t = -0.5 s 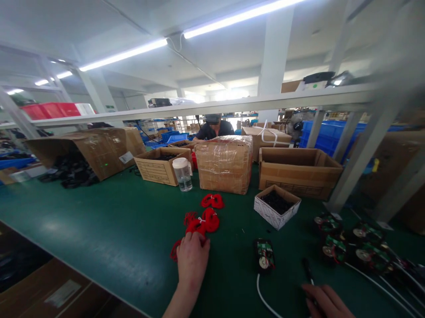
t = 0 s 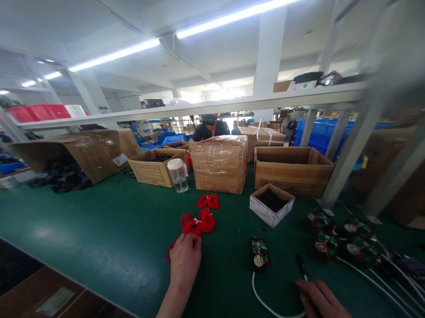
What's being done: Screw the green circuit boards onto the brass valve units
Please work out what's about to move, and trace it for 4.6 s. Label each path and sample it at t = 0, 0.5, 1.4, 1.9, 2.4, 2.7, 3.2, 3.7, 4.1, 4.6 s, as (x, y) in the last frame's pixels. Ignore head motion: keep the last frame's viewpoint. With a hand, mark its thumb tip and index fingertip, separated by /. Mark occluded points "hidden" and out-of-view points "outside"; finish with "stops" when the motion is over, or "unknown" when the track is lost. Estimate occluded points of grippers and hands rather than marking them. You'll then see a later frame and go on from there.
thin red wire: hidden (182, 232) (264, 266) (266, 262) (260, 243) (258, 240) hidden hidden hidden hidden
left hand: (196, 239)/(199, 244) (188, 230)/(185, 234) (262, 265)/(260, 275) (258, 263)/(256, 272) (251, 242)/(250, 249) (248, 238)/(249, 244) (248, 239)/(248, 245) (249, 240)/(248, 243) (250, 240)/(249, 241) (251, 240)/(251, 239)

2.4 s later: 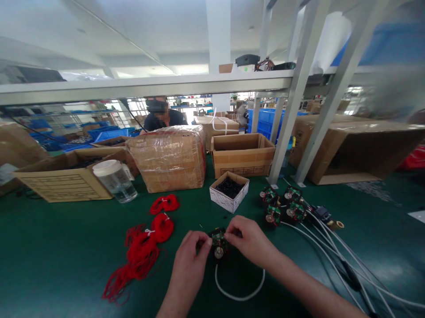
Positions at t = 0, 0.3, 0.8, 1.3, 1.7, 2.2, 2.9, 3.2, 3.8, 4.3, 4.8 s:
left hand: (209, 239)/(209, 246) (206, 236)/(208, 241) (207, 237)/(207, 242) (207, 237)/(207, 240) (208, 237)/(208, 238) (209, 237)/(210, 235) (210, 236)/(214, 237) (209, 234)/(213, 235) (209, 239)/(213, 236) (208, 243)/(213, 234) (207, 255)/(212, 235)
right hand: (228, 236)/(229, 239) (229, 231)/(228, 235) (227, 232)/(226, 235) (229, 233)/(224, 231) (226, 231)/(222, 233) (225, 232)/(223, 232) (224, 230)/(224, 232) (223, 233)/(224, 233) (226, 233)/(224, 234) (230, 241)/(223, 234) (233, 252)/(222, 233)

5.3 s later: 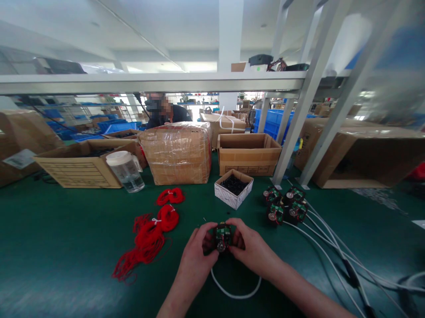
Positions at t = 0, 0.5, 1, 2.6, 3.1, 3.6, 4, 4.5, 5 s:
small black plastic part: hidden hidden hidden (231, 268) (238, 270) (236, 261) (241, 251) (233, 242) (227, 237)
left hand: (215, 250)/(217, 228) (222, 252)/(218, 227) (218, 259)/(215, 224) unknown
right hand: (233, 249)/(225, 228) (233, 252)/(224, 228) (234, 186)/(233, 185) (233, 277)/(222, 268) (240, 276)/(238, 272) (240, 269)/(239, 266) (245, 255)/(241, 247) (233, 244)/(233, 243) (228, 239)/(228, 240)

